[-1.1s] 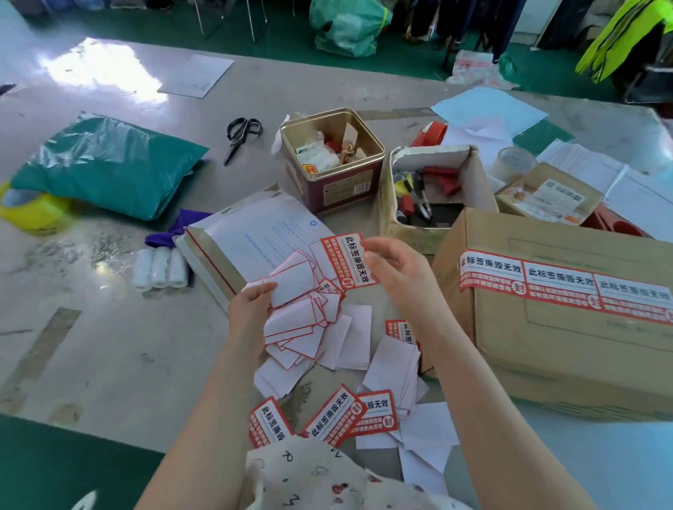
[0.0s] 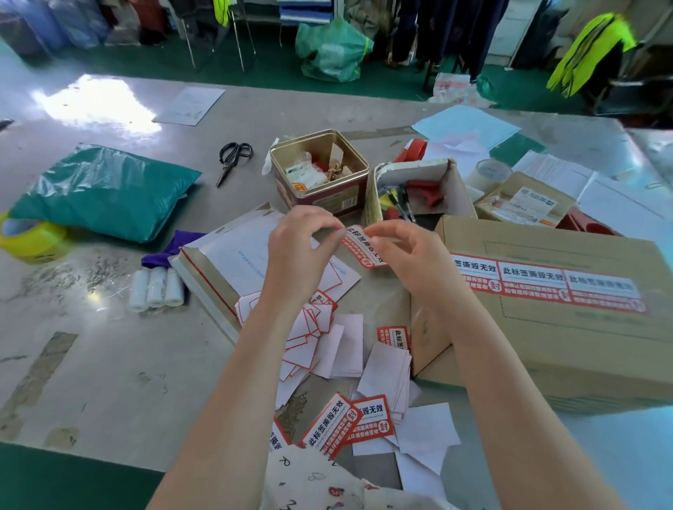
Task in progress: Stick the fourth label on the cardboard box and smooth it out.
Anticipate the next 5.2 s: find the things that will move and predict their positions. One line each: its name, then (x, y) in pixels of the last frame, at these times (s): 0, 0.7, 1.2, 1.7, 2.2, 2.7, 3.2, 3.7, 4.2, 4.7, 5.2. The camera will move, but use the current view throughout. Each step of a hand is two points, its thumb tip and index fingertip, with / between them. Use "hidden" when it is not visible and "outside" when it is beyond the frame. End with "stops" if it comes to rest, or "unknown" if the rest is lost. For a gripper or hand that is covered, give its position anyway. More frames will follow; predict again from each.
red and white seal label: (363, 246) (547, 237) outside outside outside outside outside outside stops
left hand: (344, 226)/(345, 226) (503, 222)/(502, 225) (642, 249)/(639, 261) outside/(672, 262) (668, 263)/(664, 278) (637, 298)/(636, 266) (643, 301)/(635, 269) (636, 307)/(646, 285) (627, 316)/(652, 315) (625, 316)/(651, 317) outside/(670, 294)
right hand: (372, 235)/(360, 228) (623, 234)/(613, 224) outside outside outside outside outside outside outside outside outside/(666, 303)

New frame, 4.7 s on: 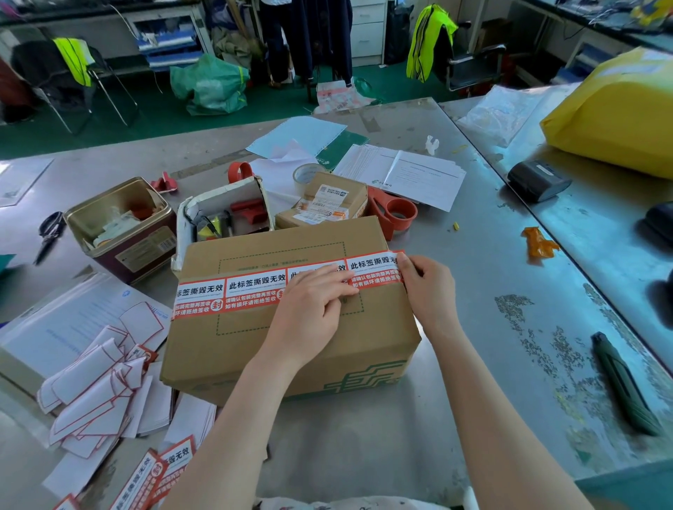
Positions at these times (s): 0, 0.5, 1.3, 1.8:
left hand: (333, 295)/(357, 287) (373, 296)/(367, 263) (368, 290)/(366, 262) (365, 289)/(365, 264)
right hand: (402, 252)/(400, 281) (397, 256)/(389, 267) (390, 252)/(378, 274) (398, 269)/(384, 260)

